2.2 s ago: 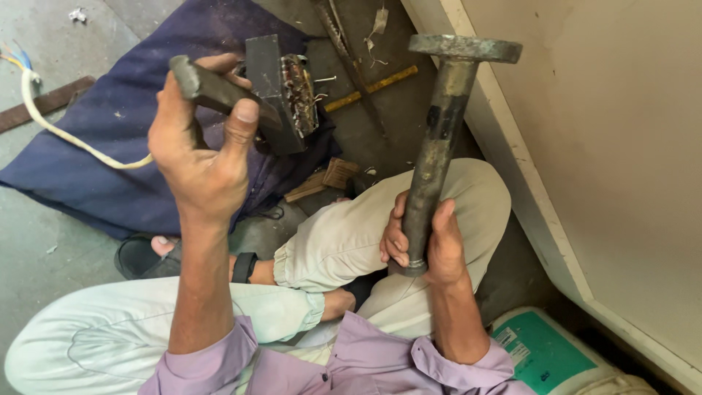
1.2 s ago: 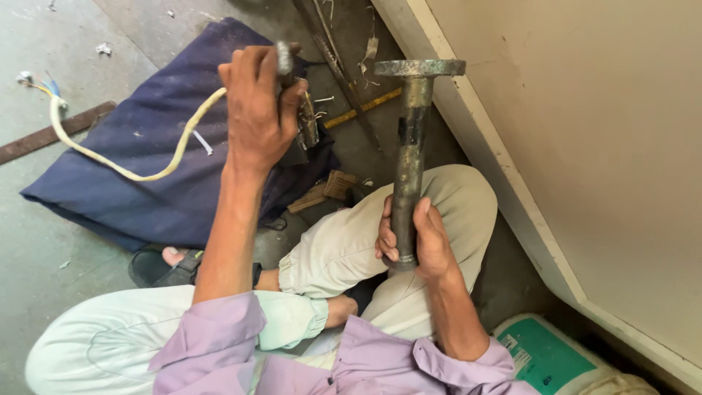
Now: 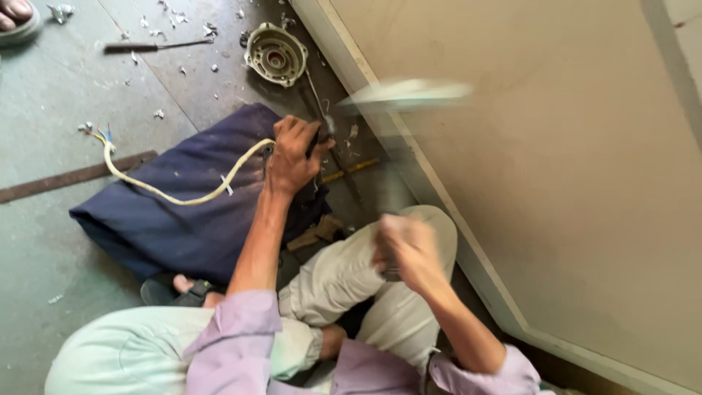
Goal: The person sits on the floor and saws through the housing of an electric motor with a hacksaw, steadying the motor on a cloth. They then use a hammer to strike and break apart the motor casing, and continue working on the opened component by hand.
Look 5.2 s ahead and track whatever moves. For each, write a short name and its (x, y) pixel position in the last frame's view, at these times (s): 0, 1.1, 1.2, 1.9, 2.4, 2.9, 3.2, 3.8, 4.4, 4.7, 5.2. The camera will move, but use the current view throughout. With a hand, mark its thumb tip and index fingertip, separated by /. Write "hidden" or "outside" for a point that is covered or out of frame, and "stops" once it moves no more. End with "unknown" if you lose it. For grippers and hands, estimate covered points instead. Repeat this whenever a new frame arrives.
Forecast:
flanged metal shaft hammer: (395, 176) (366, 178) (387, 174) (607, 110) (513, 114) (450, 141) (602, 140) (377, 191) (374, 184) (440, 163) (383, 187)
steel chisel: (318, 135) (314, 136) (315, 137) (321, 133) (319, 134) (319, 135) (319, 138) (318, 134) (314, 138) (313, 140) (292, 105)
left hand: (328, 144)/(320, 129) (328, 141)/(320, 128) (328, 139)/(319, 128) (333, 139)/(322, 124) (333, 140)/(322, 124) (332, 141)/(321, 124) (331, 147)/(320, 131) (333, 140)/(322, 126) (330, 143)/(322, 130) (332, 145)/(318, 129) (312, 112)/(296, 107)
right hand: (398, 215)/(386, 235) (377, 203)/(381, 230) (385, 197)/(389, 220) (558, 206)/(517, 209) (498, 204)/(474, 210) (455, 200)/(440, 217) (501, 203)/(465, 204) (404, 204)/(394, 236) (391, 209)/(386, 231) (450, 195)/(422, 220) (396, 209)/(374, 230)

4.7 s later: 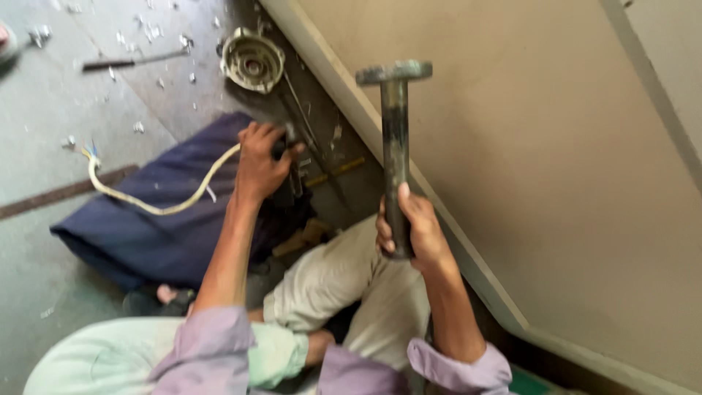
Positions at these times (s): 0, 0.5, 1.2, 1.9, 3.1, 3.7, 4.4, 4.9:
flanged metal shaft hammer: (396, 159) (353, 184) (326, 151) (323, 154) (335, 159) (329, 162) (351, 169) (375, 209)
steel chisel: (282, 144) (256, 112) (257, 120) (226, 156) (250, 166) (287, 165) (282, 164) (296, 160)
motor stator with white cable: (287, 181) (287, 181) (275, 184) (276, 189) (277, 177) (280, 178) (268, 169) (268, 169)
left hand: (300, 147)/(287, 133) (274, 118)/(261, 114) (268, 121)/(242, 129) (243, 148)/(225, 158) (270, 171)/(254, 153) (295, 160)/(286, 145) (295, 175)/(290, 157) (305, 170)/(296, 152)
right hand: (406, 189)/(384, 214) (365, 205)/(347, 226) (295, 183)/(300, 186) (293, 192)/(296, 192) (307, 196)/(313, 194) (304, 204)/(308, 195) (335, 218)/(338, 211) (370, 255)/(375, 246)

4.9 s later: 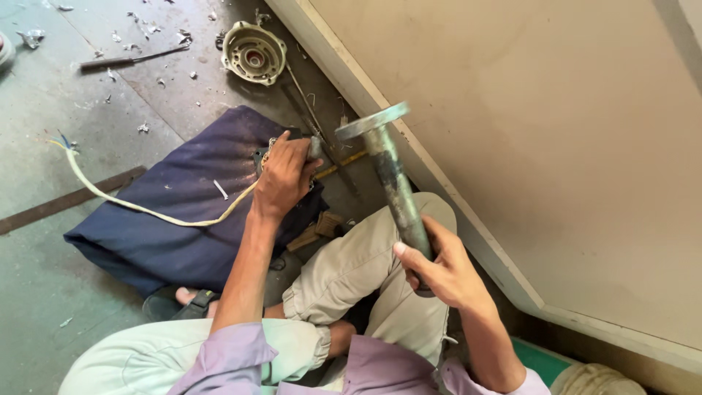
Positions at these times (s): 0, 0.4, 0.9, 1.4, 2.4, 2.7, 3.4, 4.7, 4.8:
flanged metal shaft hammer: (398, 197) (392, 194) (394, 202) (401, 209) (384, 208) (615, 185) (676, 257) (403, 195) (510, 137)
steel chisel: (309, 151) (316, 147) (319, 154) (317, 149) (316, 153) (319, 153) (325, 147) stops
left hand: (319, 161)/(310, 143) (323, 161)/(316, 140) (326, 168)/(320, 145) (325, 162)/(317, 142) (326, 165)/(317, 142) (328, 163)/(320, 141) stops
right hand: (396, 245)/(399, 235) (389, 239)/(394, 234) (393, 244)/(397, 242) (407, 254)/(403, 238) (377, 251)/(384, 250) (475, 261)/(474, 245) (466, 255)/(477, 238) (384, 246)/(395, 247) (452, 230)/(461, 237)

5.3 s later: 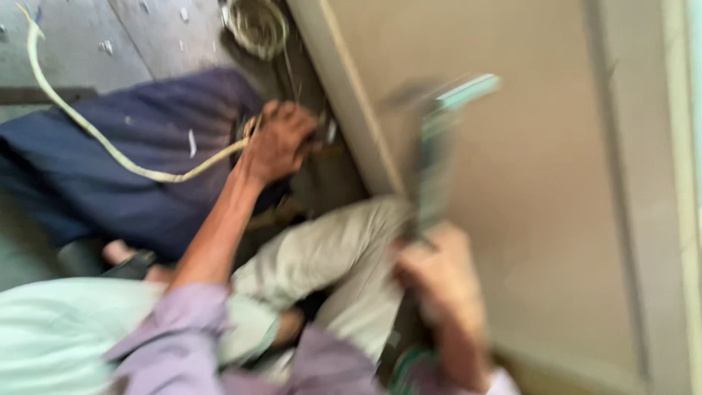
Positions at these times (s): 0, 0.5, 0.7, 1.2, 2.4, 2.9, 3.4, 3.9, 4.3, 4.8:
flanged metal shaft hammer: (430, 176) (404, 206) (618, 244) (630, 241) (657, 287) (674, 279) (646, 254) (601, 163) (384, 201) (378, 209)
steel chisel: (318, 134) (307, 118) (314, 131) (317, 134) (321, 135) (316, 134) (312, 137) (318, 138) (320, 141) (318, 147)
right hand: (395, 249)/(401, 259) (373, 238)/(376, 246) (500, 242)/(510, 248) (527, 257)/(519, 243) (570, 259)/(564, 237) (602, 270)/(571, 252) (542, 251)/(543, 260) (498, 236)/(495, 229) (377, 256)/(379, 251) (367, 260)/(374, 258)

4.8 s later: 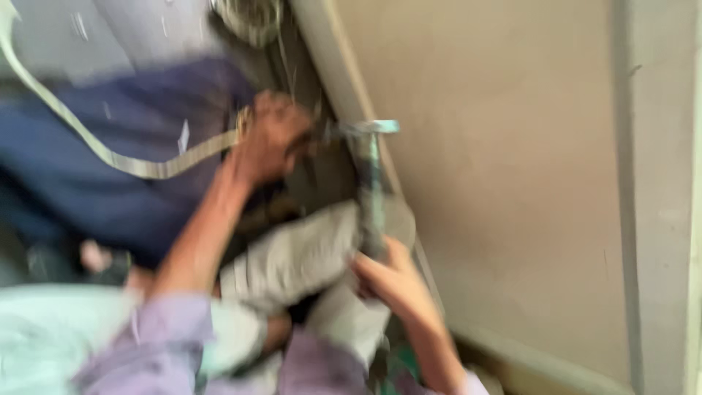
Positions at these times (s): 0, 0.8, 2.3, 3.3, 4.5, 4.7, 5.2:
flanged metal shaft hammer: (372, 203) (492, 212) (334, 192) hidden (307, 303) (362, 281) (388, 216)
steel chisel: (310, 136) (306, 134) (177, 164) (309, 306) hidden hidden (215, 144)
left hand: (313, 149)/(312, 124) (309, 151)/(309, 122) (188, 161)/(183, 149) (315, 295)/(309, 289) (355, 291)/(356, 288) (403, 295)/(406, 290) (235, 141)/(217, 124)
right hand: (360, 257)/(367, 254) (421, 259)/(429, 262) (293, 259)/(301, 253) outside (381, 323)/(376, 307) (397, 297)/(393, 283) (359, 266)/(361, 258)

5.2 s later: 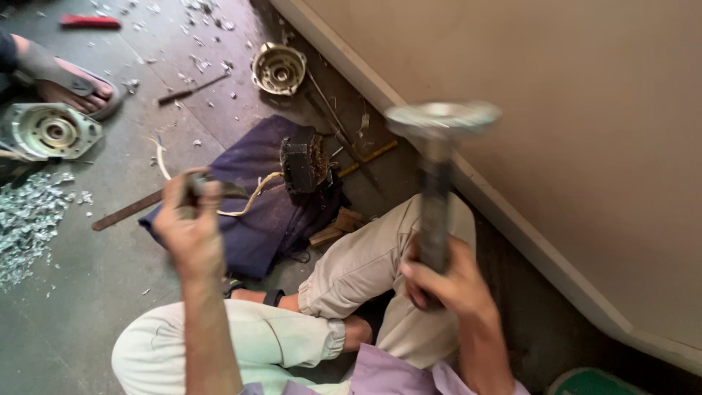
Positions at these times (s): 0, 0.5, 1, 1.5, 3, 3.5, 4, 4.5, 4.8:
flanged metal shaft hammer: (435, 203) (387, 191) (374, 201) (381, 201) (375, 203) stops
steel chisel: (214, 189) (279, 158) (266, 163) (261, 196) hidden hidden hidden hidden hidden
left hand: (225, 182)/(216, 173) (282, 156)/(271, 149) (248, 143)/(253, 152) (227, 175)/(245, 193) (301, 135)/(282, 156) (266, 131)/(255, 147) (264, 128)/(251, 156) (263, 129)/(248, 164) (262, 131)/(252, 167)
right hand: (404, 270)/(412, 260) (371, 240)/(376, 234) (366, 246)/(370, 240) (372, 250)/(375, 243) (366, 250)/(370, 243) stops

